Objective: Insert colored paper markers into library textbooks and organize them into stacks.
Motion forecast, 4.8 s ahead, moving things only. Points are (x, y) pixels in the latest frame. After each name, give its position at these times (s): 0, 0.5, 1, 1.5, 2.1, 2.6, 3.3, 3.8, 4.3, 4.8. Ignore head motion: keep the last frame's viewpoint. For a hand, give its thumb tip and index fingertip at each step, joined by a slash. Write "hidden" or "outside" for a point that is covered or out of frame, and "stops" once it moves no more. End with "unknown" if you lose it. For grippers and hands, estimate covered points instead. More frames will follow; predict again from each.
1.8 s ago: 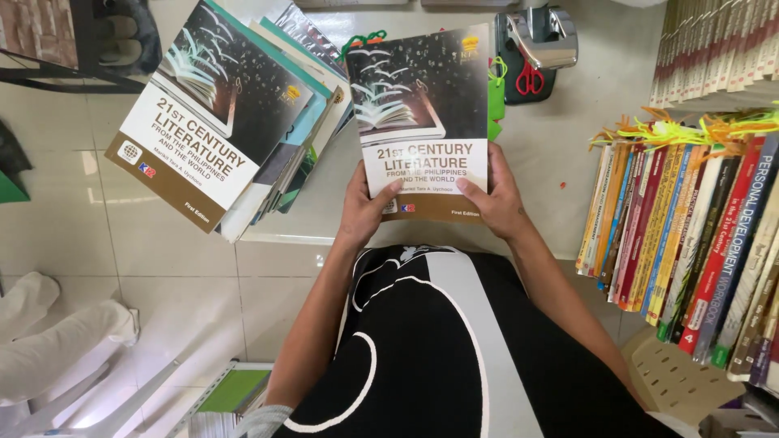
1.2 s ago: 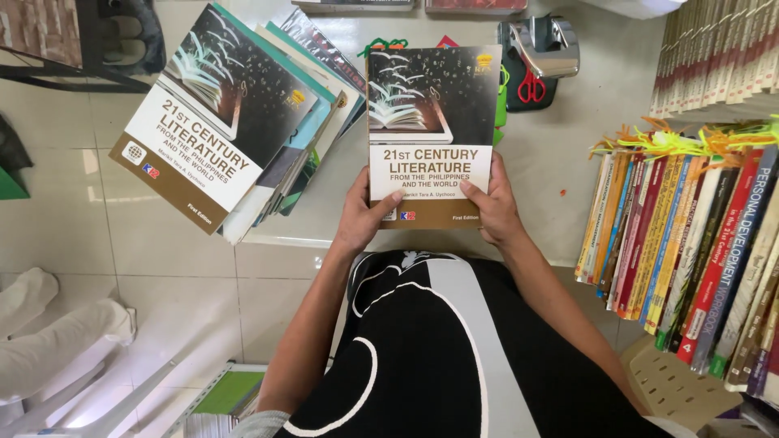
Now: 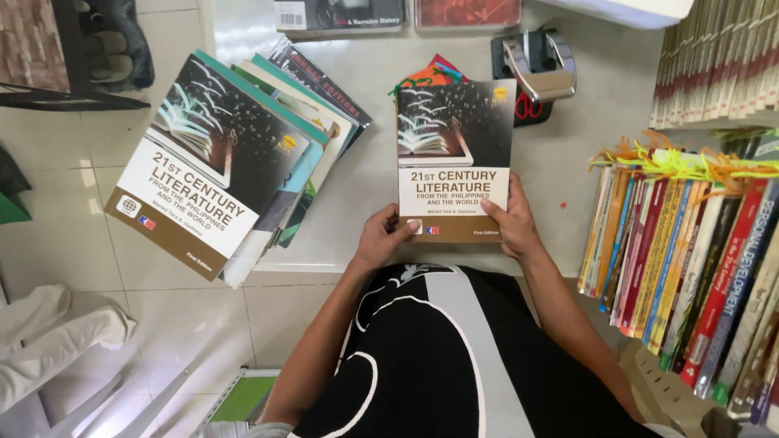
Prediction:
21st Century Literature textbook: (454, 163) (448, 183) (512, 184) (574, 228) (565, 227) (556, 230) (587, 215) (713, 72) outside outside
left hand: (415, 221)/(414, 213) (423, 239)/(420, 231) (454, 237)/(458, 216) (490, 292)/(497, 263) (518, 293)/(516, 266) (518, 295)/(513, 269) (513, 174)/(522, 160) (565, 69)/(564, 58) (493, 147)/(490, 140) (471, 139)/(469, 132)
right hand: (483, 199)/(492, 171) (487, 220)/(495, 194) (516, 255)/(517, 232) (578, 322)/(594, 289) (596, 307)/(615, 274) (586, 299)/(602, 264) (577, 279)/(599, 257) (688, 176)/(738, 136) outside (472, 127)/(476, 126)

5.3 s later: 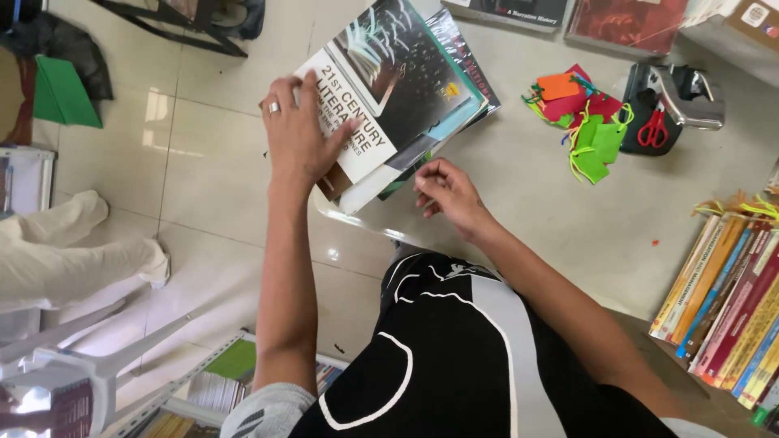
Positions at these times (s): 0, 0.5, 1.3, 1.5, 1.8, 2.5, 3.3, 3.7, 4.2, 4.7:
21st Century Literature textbook: (371, 100) (473, 167) (509, 197) (512, 198) (512, 198) (511, 193) (500, 189) (505, 195) stops
green paper tag with yarn: (590, 167) (590, 167) (590, 167) (580, 167) (594, 195) (538, 176) (504, 136) (540, 167) (522, 158) (523, 157)
left hand: (358, 121)/(313, 69) (423, 211)/(408, 182) (503, 272)/(525, 210) (495, 269)/(523, 212) (500, 271)/(522, 211) (446, 237)/(439, 244) (429, 235)/(424, 240) stops
right hand: (423, 179)/(420, 178) (502, 191)/(508, 158) (583, 183)/(607, 169) (585, 179)/(600, 177) (602, 200)/(614, 199) (527, 206)/(532, 186) (475, 172)/(505, 144) (493, 198)/(534, 172) (491, 172)/(538, 148) (499, 175)/(520, 145)

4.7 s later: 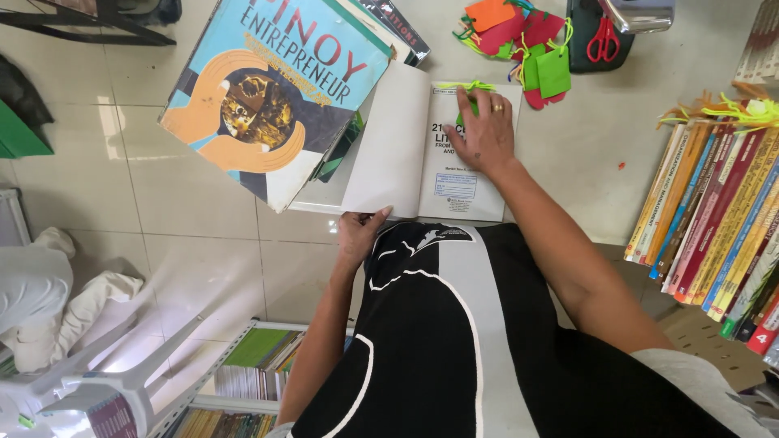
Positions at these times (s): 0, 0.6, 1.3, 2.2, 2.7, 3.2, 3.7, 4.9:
21st Century Literature textbook: (460, 152) (461, 152) (465, 154) (463, 155) (464, 155) (469, 155) stops
green paper tag with yarn: (467, 103) (468, 92) (471, 95) (440, 101) (439, 105) (441, 82) (441, 82) hidden
left hand: (387, 210)/(383, 217) (387, 210)/(385, 217) (390, 212)/(384, 223) (387, 215)/(384, 222) (387, 216)/(385, 219) (442, 233)/(445, 184) (440, 133)/(451, 107) (438, 76)/(435, 78)
right hand: (445, 129)/(461, 90) (461, 127)/(476, 94) (443, 137)/(451, 97) (434, 149)/(446, 114) (437, 151)/(446, 122) (462, 140)/(477, 117) (496, 177)/(513, 149) (480, 197)/(486, 157)

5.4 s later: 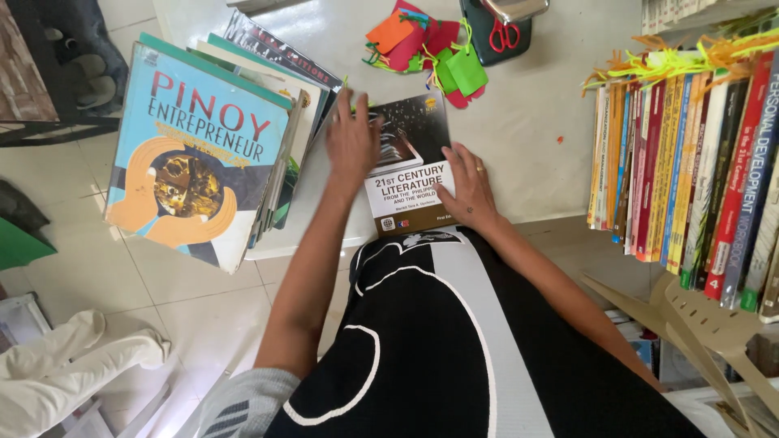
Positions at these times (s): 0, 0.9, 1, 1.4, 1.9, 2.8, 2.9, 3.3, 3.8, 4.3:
21st Century Literature textbook: (411, 163) (436, 147) (443, 113) outside outside outside stops
blue Pinoy Entrepreneur textbook: (198, 156) (198, 156) (198, 156) (198, 156) (198, 156) (198, 156) (198, 156) (178, 148) (233, 151) (353, 149)
green paper tag with yarn: hidden (387, 73) (378, 31) hidden hidden hidden hidden hidden hidden hidden
left hand: (378, 122)/(364, 103) (401, 151)/(397, 131) (406, 123)/(401, 103) outside outside (263, 69)/(241, 40) (181, 116)/(134, 99) (168, 184)/(92, 177) (199, 201)/(143, 192) (305, 208)/(284, 192)
right hand: (435, 189)/(443, 151) (473, 175)/(480, 150) (481, 175)/(485, 148) (595, 16)/outside outside (337, 104)/(337, 95) (311, 142)/(313, 132) (282, 191)/(280, 176) (290, 188)/(286, 174) (405, 170)/(396, 152)

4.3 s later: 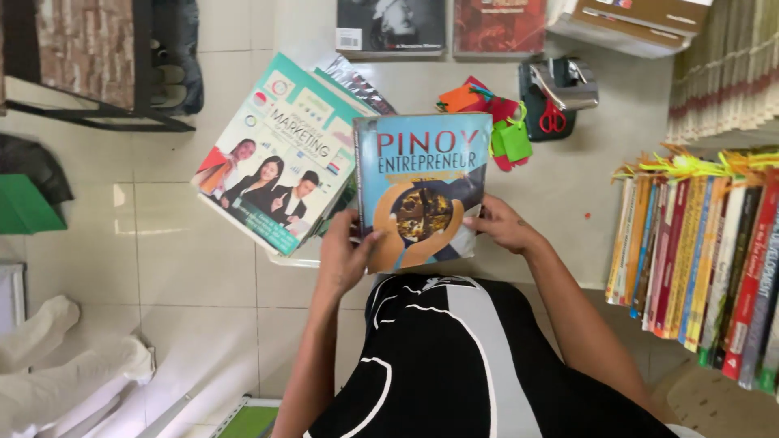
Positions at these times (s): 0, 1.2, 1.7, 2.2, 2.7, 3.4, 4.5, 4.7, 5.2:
blue Pinoy Entrepreneur textbook: (422, 192) (453, 210) (453, 210) (453, 210) (453, 210) (449, 205) (458, 206) stops
green paper tag with yarn: (516, 142) (519, 137) (543, 145) (537, 183) (540, 211) (528, 196) (474, 164) (475, 169) (466, 172)
left hand: (380, 233)/(363, 215) (494, 284)/(504, 243) (490, 281)/(509, 242) (471, 283)/(500, 247) (470, 275)/(485, 239) (432, 249)/(418, 246) (381, 265)/(385, 251) (381, 266)/(384, 253) (387, 268)/(387, 257)
right hand: (465, 219)/(457, 203) (520, 158)/(536, 147) (539, 163)/(548, 164) (522, 197)/(532, 191) (524, 223)/(530, 219) (522, 204)/(542, 200) (456, 196)/(480, 165) (464, 190)/(496, 164) (475, 179)/(477, 178)

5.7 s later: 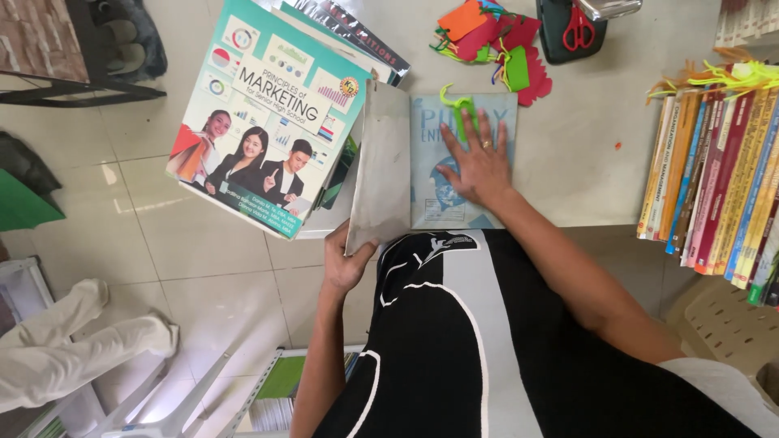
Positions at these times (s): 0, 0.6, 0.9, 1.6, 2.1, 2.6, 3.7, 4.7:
blue Pinoy Entrepreneur textbook: (455, 162) (455, 161) (466, 158) (457, 166) (457, 166) (457, 166) (474, 161) (468, 167)
green paper tag with yarn: (464, 119) (477, 96) (465, 101) (454, 113) (455, 110) (449, 105) (436, 98) hidden
left hand: (372, 242)/(374, 226) (363, 226)/(334, 199) (401, 197)/(395, 165) (443, 142)/(446, 109) (442, 143)/(443, 110) (446, 154)/(441, 117) (450, 200)/(441, 156) (450, 153)/(448, 103)
right hand: (440, 165)/(445, 121) (452, 141)/(479, 100) (451, 146)/(471, 103) (458, 98)/(461, 87) (467, 90)/(471, 88) (450, 151)/(451, 111) (430, 156)/(432, 116) (462, 202)/(467, 156)

